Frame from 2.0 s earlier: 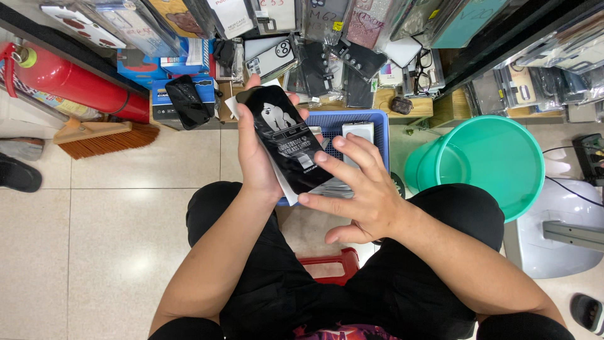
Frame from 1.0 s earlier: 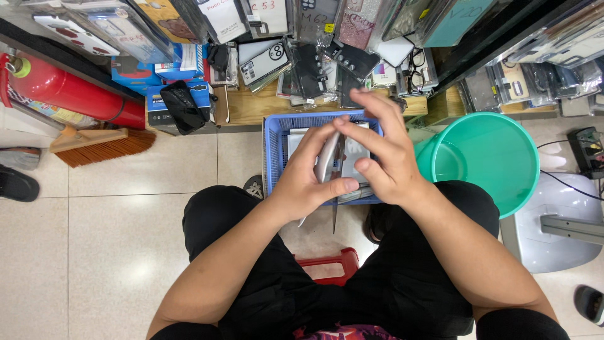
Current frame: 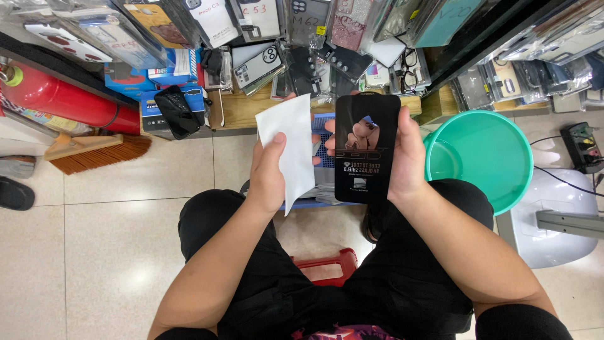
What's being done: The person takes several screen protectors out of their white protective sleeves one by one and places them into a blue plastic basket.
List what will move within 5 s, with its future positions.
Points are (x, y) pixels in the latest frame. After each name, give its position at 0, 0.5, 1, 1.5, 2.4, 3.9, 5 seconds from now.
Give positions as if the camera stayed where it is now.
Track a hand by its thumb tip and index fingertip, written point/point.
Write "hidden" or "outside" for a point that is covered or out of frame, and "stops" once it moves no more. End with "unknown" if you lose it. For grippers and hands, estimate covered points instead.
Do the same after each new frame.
black glass screen protector with gorilla print: (365, 148) (367, 151) (367, 146) (367, 144) (413, 106) (326, 172) (303, 148)
white protective sleeve: (291, 149) (301, 153) (306, 152) (306, 151) (318, 134) (326, 172) (303, 148)
left hand: (284, 130)/(300, 109) (290, 130)/(316, 131) (296, 127)/(314, 140) (294, 127)/(313, 136) (309, 139)/(311, 140) (329, 144)/(321, 151) (263, 114)/(277, 118)
right hand: (403, 99)/(339, 102) (413, 115)/(347, 95) (415, 98)/(350, 109) (413, 102)/(344, 106) (485, 78)/(442, 55) (339, 152)/(340, 125) (301, 200)/(298, 204)

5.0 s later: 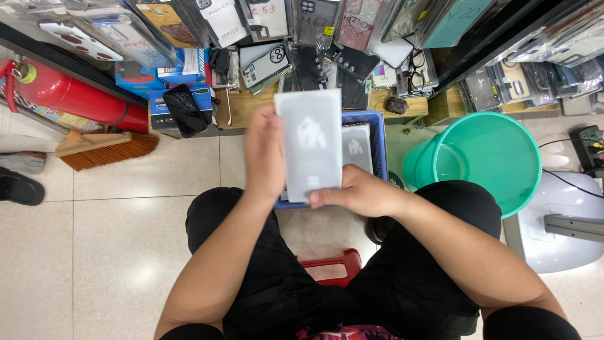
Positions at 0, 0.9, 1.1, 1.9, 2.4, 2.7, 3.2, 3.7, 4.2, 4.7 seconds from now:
black glass screen protector with gorilla print: (311, 146) (338, 171) (330, 177) (320, 172) (284, 149) (273, 142) (293, 151) (303, 128) (334, 83) (310, 144)
white protective sleeve: (311, 146) (341, 172) (332, 178) (321, 172) (285, 150) (272, 142) (292, 155) (291, 171) hidden (294, 159)
left hand: (272, 112)/(285, 116) (337, 148)/(328, 163) (324, 140)/(325, 158) (298, 131)/(313, 126) (235, 108)/(258, 116) (217, 98)/(244, 106) (253, 103)/(277, 107) (256, 106)/(274, 105) (309, 144)/(307, 126) (289, 131)/(288, 121)
right hand: (308, 198)/(305, 202) (362, 129)/(357, 149) (349, 140)/(345, 159) (341, 146)/(340, 154) (305, 185)/(305, 197) (310, 188)/(309, 200) (319, 175)/(313, 180) (330, 150)/(323, 152) (352, 110)/(344, 111) (317, 159)/(320, 155)

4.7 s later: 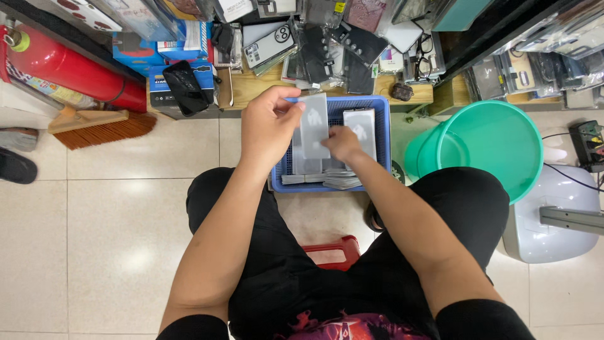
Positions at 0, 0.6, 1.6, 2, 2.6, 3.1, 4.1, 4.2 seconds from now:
black glass screen protector with gorilla print: (314, 127) (307, 145) hidden hidden hidden hidden hidden hidden
white protective sleeve: (314, 127) (308, 132) (338, 162) stops
black glass screen protector with gorilla print: hidden hidden hidden hidden hidden (337, 122) (331, 157) (331, 152)
white protective sleeve: (361, 132) (361, 132) (361, 132) (373, 134) (376, 143) (377, 156) hidden hidden
left hand: (300, 106)/(298, 95) (304, 99)/(303, 93) (348, 138)/(333, 141) (332, 141)/(316, 136) (342, 188)/(329, 176) (348, 125)/(333, 122) (314, 137)/(368, 142) (314, 136)/(369, 143)
right hand: (320, 143)/(323, 138) (322, 157)/(323, 159) (348, 142)/(376, 128) (352, 144)/(379, 128) (369, 145)/(379, 133) (334, 123)/(337, 113) (328, 203)/(327, 207) (330, 200)/(328, 201)

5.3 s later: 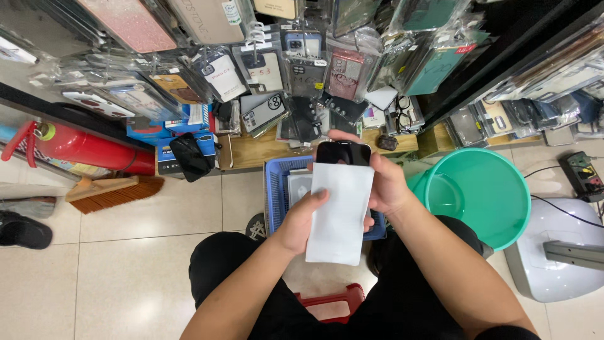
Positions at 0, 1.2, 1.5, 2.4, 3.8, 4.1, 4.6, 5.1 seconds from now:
black glass screen protector with gorilla print: (343, 156) (331, 199) (325, 206) (303, 192) (293, 189) (277, 181) (310, 202) (312, 201)
white protective sleeve: (339, 213) (320, 254) (299, 209) (273, 166) (260, 154) (257, 195) (283, 166) (285, 165)
left hand: (337, 195)/(354, 194) (310, 174)/(352, 179) (300, 168)/(347, 178) (274, 162)/(308, 156) (263, 158)/(301, 152) (242, 153)/(291, 147) (287, 169)/(324, 159) (286, 169)/(329, 175)
right hand: (379, 158)/(328, 133) (348, 143)/(317, 145) (347, 146)/(313, 148) (313, 221)/(295, 175) (305, 250)/(277, 212) (299, 282)/(268, 247) (321, 228)/(291, 192) (333, 214)/(311, 166)

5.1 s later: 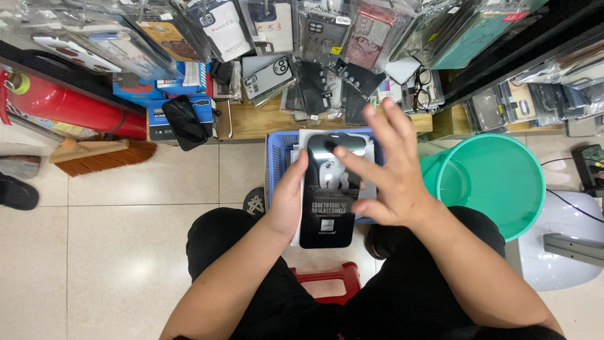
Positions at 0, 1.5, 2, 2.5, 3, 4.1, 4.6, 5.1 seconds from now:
black glass screen protector with gorilla print: (331, 191) (336, 196) (334, 186) (310, 168) (267, 145) (260, 156) (278, 163) (304, 169)
white protective sleeve: (303, 146) (313, 158) (296, 148) (264, 134) (210, 117) (301, 189) (230, 128) (287, 172)
left hand: (304, 151)/(352, 163) (320, 166)/(363, 170) (306, 153)/(354, 156) (274, 139)/(320, 127) (219, 121)/(263, 102) (208, 131)/(230, 93) (234, 134)/(253, 104) (286, 151)/(286, 105)
right hand: (360, 212)/(336, 152) (361, 192)/(346, 134) (368, 184)/(361, 121) (352, 202)/(334, 140) (343, 230)/(312, 172) (343, 238)/(315, 190) (325, 266)/(295, 223) (339, 262)/(304, 220)

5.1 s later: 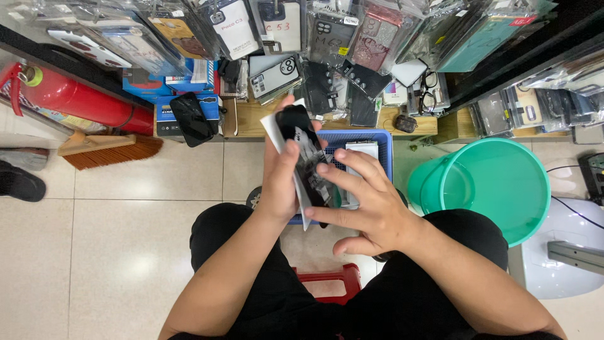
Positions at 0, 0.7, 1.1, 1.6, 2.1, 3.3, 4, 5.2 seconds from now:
black glass screen protector with gorilla print: (308, 162) (349, 182) (353, 178) (366, 185) (386, 182) (378, 180) (379, 182) (360, 174)
white protective sleeve: (291, 165) (334, 170) (334, 170) (333, 166) (322, 160) (320, 154) (325, 157) (334, 161)
left hand: (291, 143)/(292, 99) (360, 187)/(350, 124) (367, 191)/(333, 119) (362, 191)/(332, 124) (344, 171)/(320, 121) (341, 157)/(321, 120) (343, 159)/(328, 123) (358, 166)/(334, 120)
right hand: (340, 255)/(307, 213) (374, 200)/(346, 156) (384, 166)/(356, 132) (395, 162)/(347, 134) (435, 115)/(363, 138) (424, 124)/(353, 118) (428, 139)/(359, 123) (383, 145)/(371, 118)

